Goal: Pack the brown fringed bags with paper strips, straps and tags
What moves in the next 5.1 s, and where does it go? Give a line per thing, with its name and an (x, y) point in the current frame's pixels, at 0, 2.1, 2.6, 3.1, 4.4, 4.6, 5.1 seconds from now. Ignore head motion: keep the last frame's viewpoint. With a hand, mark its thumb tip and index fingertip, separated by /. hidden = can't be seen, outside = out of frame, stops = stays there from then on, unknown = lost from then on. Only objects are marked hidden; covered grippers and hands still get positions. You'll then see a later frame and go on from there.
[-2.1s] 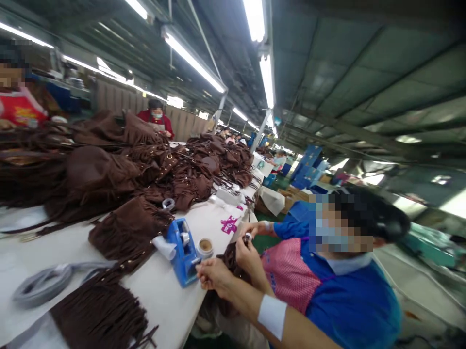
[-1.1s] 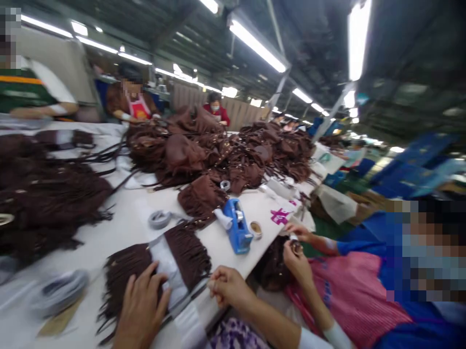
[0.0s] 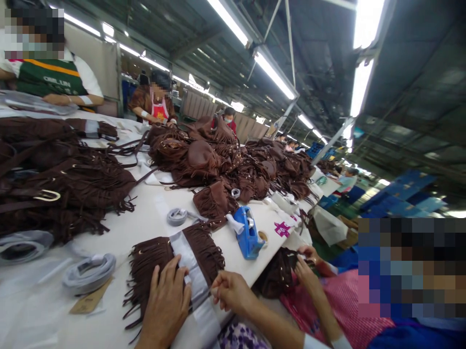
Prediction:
brown fringed bag with white paper band: (177, 267) (177, 267) (177, 267) (177, 267) (190, 256) (193, 267) (187, 266)

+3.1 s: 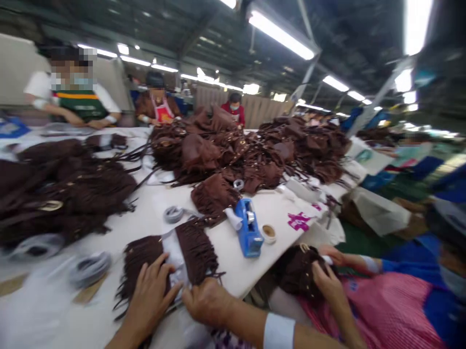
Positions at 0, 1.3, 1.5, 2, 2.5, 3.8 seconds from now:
left hand: (174, 287)/(171, 277) (166, 281)/(172, 274) (153, 279)/(159, 264) (164, 274)/(161, 258) (164, 270)/(162, 258) (155, 265)/(153, 247)

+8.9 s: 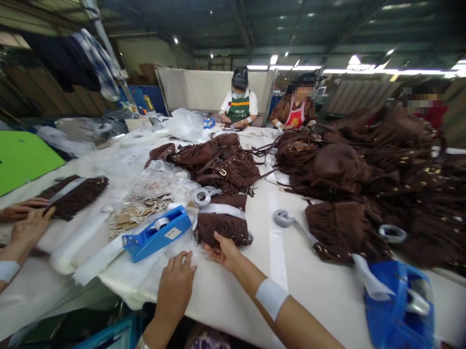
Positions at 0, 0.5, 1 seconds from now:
left hand: (193, 267)/(193, 256) (193, 269)/(197, 272) (210, 299)/(215, 299)
right hand: (216, 234)/(211, 240) (216, 232)/(211, 237) (214, 259)/(219, 271)

